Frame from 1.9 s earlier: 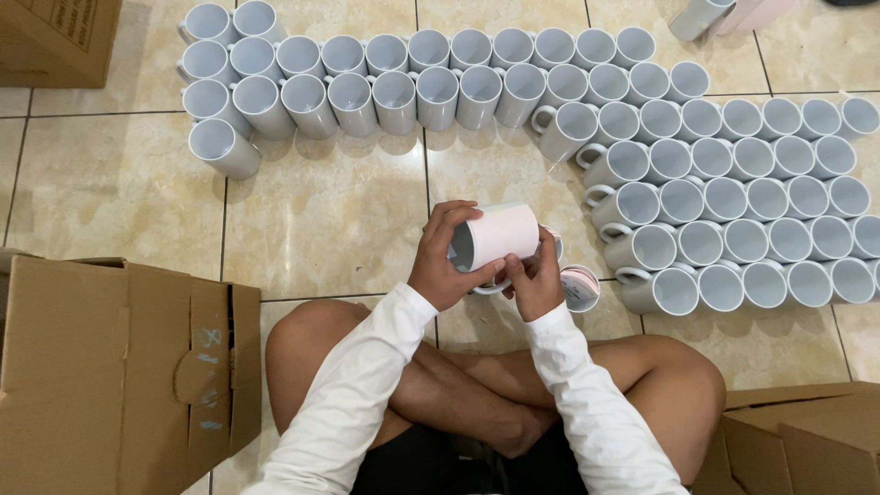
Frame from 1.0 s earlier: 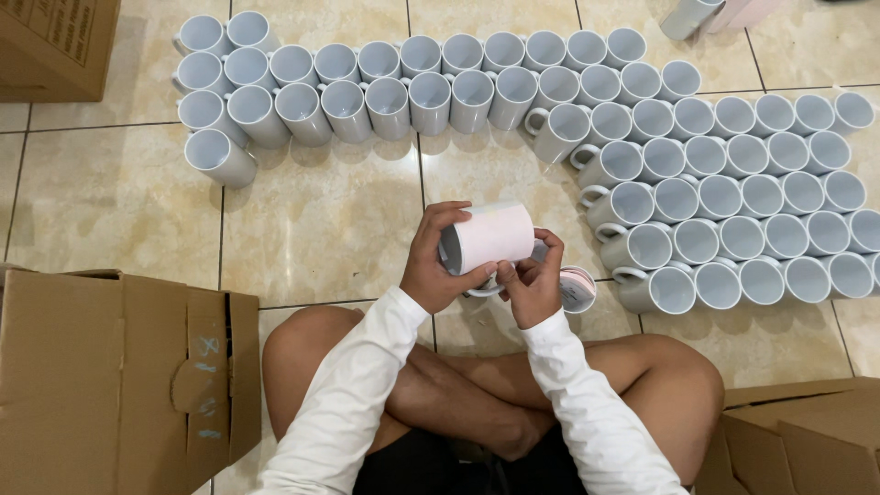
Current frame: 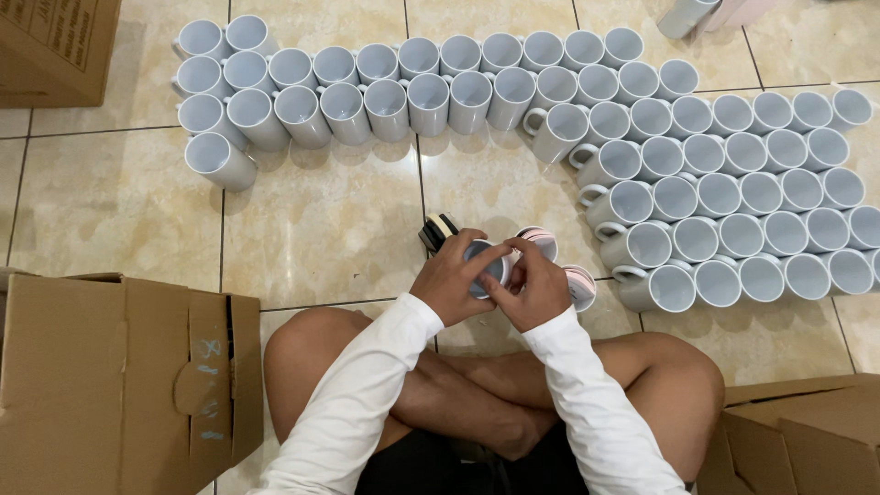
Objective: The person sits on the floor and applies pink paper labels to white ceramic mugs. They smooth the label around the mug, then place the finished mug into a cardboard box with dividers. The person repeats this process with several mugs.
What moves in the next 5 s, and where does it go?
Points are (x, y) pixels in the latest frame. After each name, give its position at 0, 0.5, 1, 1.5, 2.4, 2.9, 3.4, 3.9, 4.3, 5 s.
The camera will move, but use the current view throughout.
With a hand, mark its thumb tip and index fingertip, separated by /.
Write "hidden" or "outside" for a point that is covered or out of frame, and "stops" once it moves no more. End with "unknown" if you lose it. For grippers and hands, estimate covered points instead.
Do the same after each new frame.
white ceramic mug with pink label: (485, 268) (503, 264) (516, 256) (648, 319) outside outside outside outside outside outside
left hand: (492, 297)/(506, 249) (514, 294)/(502, 222) (485, 243)/(487, 222) (606, 303)/(601, 269) outside outside outside outside outside outside
right hand: (483, 278)/(508, 245) (526, 267)/(534, 233) (559, 250)/(551, 226) (703, 321)/(696, 310) outside outside outside outside outside outside

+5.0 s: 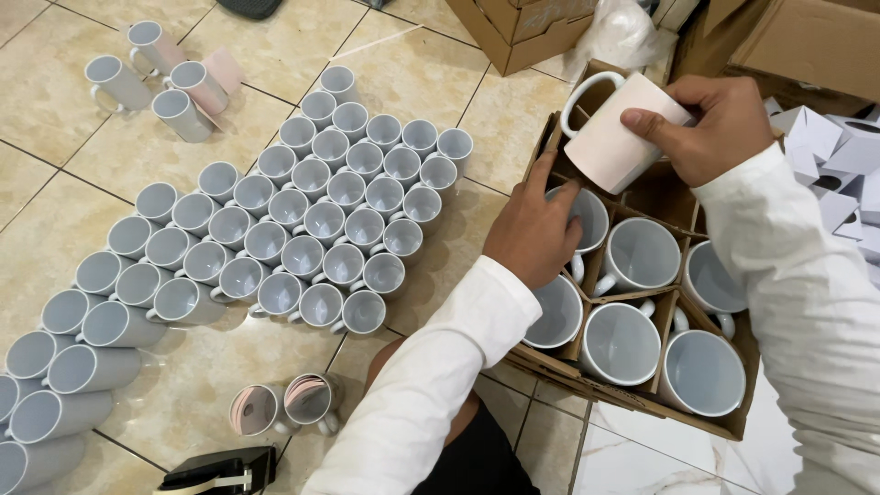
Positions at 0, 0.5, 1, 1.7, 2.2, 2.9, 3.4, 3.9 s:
white ceramic mug with pink label: (627, 133) (619, 139) (595, 144) (592, 160) (589, 160) (591, 160) (648, 104) (714, 177)
left hand: (568, 221)/(578, 184) (566, 220)/(577, 184) (565, 226)/(578, 190) (561, 221)/(571, 187) (561, 219)/(568, 185) (560, 219)/(569, 183) (563, 218)/(564, 195) (570, 216)/(570, 187)
right hand: (627, 114)/(656, 129) (608, 123)/(643, 132) (568, 150)/(611, 160) (615, 137)/(618, 116) (616, 139)/(597, 120) (602, 192)/(583, 192) (708, 108)/(701, 86) (758, 150)/(752, 130)

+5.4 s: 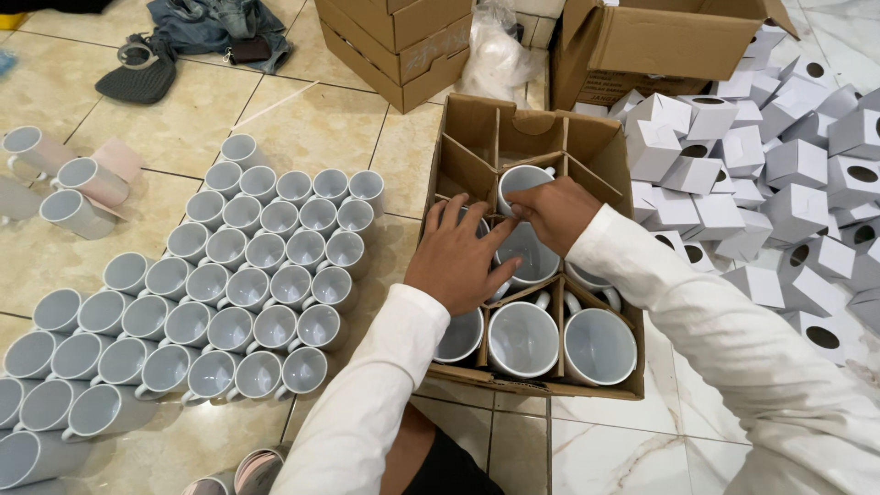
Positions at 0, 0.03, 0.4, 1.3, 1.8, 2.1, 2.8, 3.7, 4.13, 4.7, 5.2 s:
white ceramic mug: (110, 411) (110, 411) (110, 411) (110, 411) (110, 411) (110, 411) (81, 444) outside outside outside outside
left hand: (518, 260)/(511, 224) (517, 260)/(511, 224) (503, 246)/(504, 224) outside outside outside (91, 464)/(85, 464) outside outside outside outside
right hand: (520, 208)/(503, 198) (521, 208)/(503, 199) (519, 219)/(505, 206) outside outside outside (120, 463)/(108, 456) outside outside (209, 483)/(203, 482) outside

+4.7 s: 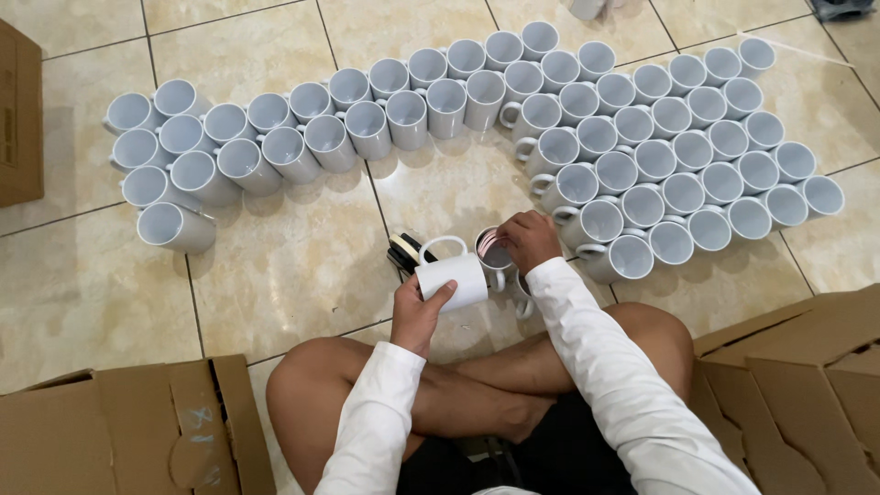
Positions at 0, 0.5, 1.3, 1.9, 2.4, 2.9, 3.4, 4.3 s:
white ceramic mug: (452, 282) (453, 280) (454, 278) (468, 280) (474, 280) (478, 282) (478, 286) (480, 292)
pink paper label: hidden (496, 242) (459, 280) (469, 281) (477, 281) (482, 284) (484, 288) (486, 293)
left hand: (456, 282)/(445, 272) (452, 280)/(445, 269) (436, 273)/(442, 263) (454, 281)/(453, 266) (479, 311)/(437, 249) (475, 320)/(449, 259) (476, 321)/(456, 270) (477, 329)/(461, 275)
right hand: (501, 240)/(502, 235) (507, 231)/(507, 229) (463, 296)/(468, 269) (481, 305)/(482, 268) (486, 310)/(490, 268) (497, 301)/(495, 274) (498, 305)/(496, 271) (499, 308)/(494, 277)

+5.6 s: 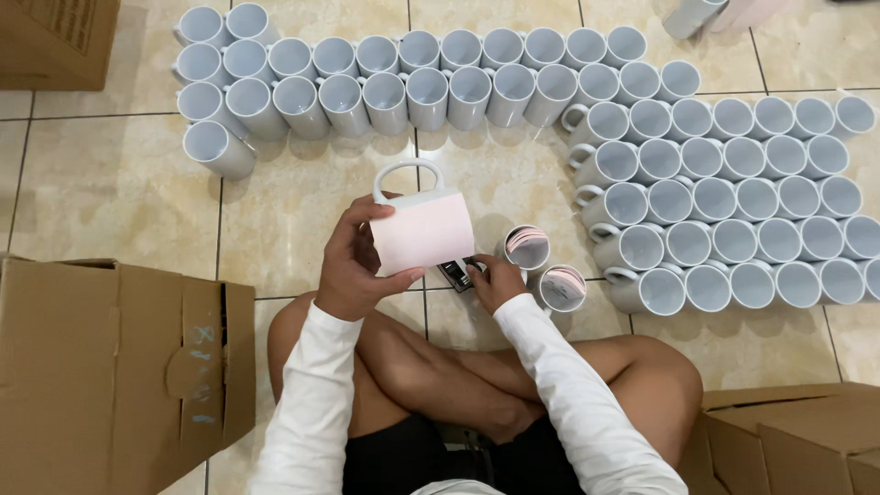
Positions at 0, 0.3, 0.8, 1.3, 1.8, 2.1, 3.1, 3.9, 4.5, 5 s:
white ceramic mug: (422, 231) (412, 240) (415, 237) (427, 244) (424, 241) (435, 246) (464, 276) (455, 255) (421, 225) (415, 224)
pink paper label: (424, 234) (413, 241) (417, 237) (431, 246) (430, 244) (445, 251) (472, 289) (464, 257) (423, 225) (417, 224)
left hand: (419, 272)/(387, 215) (411, 278)/(378, 222) (411, 276)/(381, 221) (426, 284)/(399, 232) (427, 278)/(401, 231) (437, 280)/(422, 238) (458, 308)/(467, 276) (454, 291)/(440, 239) (423, 260)/(388, 211) (418, 259)/(381, 208)
right hand: (468, 268)/(472, 260) (466, 270)/(470, 270) (477, 282)/(482, 269) (478, 283)/(489, 275) (478, 295)/(483, 283) (503, 263)/(503, 253) (478, 273)/(499, 225) (485, 286)/(510, 216) (465, 271)/(468, 269) (477, 280)/(493, 268)

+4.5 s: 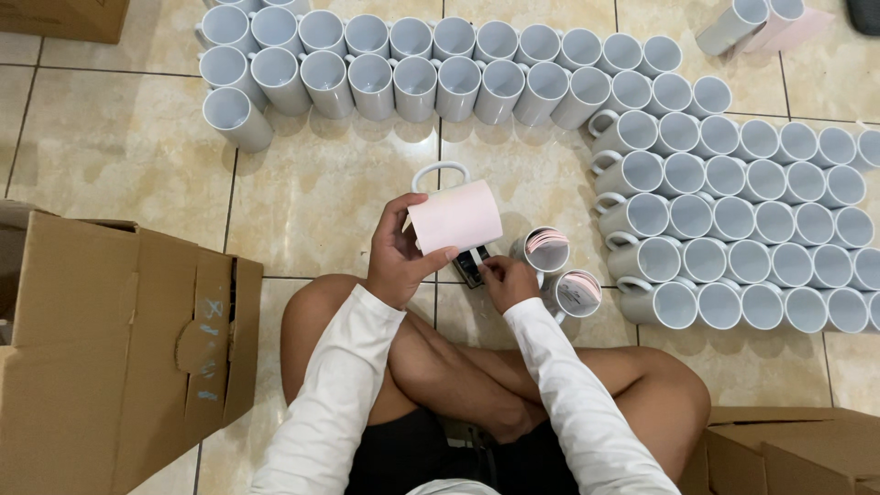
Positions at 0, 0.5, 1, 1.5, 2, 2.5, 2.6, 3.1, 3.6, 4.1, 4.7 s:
white ceramic mug: (454, 219) (449, 217) (451, 221) (469, 228) (475, 238) (481, 243) (481, 243) (484, 241) (488, 243) (485, 240) (480, 268)
pink paper label: (457, 219) (450, 217) (453, 221) (475, 230) (482, 239) (486, 243) (485, 243) (486, 241) (488, 244) (499, 227) hidden
left hand: (454, 254)/(421, 201) (449, 253)/(415, 197) (452, 258)/(417, 203) (471, 266)/(444, 215) (474, 272)/(454, 221) (475, 274)/(456, 222) (476, 273)/(455, 222) (479, 270)/(460, 219) (474, 250)/(468, 235) (473, 257)/(468, 262) (479, 266)/(479, 256)
right hand: (482, 269)/(483, 267) (493, 279)/(510, 268) (490, 293)/(502, 286) (491, 264)/(518, 269) (489, 261)/(524, 254) (489, 265)/(489, 264) (488, 266)/(490, 264) (493, 261)/(496, 249) (499, 276)/(509, 259) (507, 263)/(503, 276) (555, 270)/(564, 268)

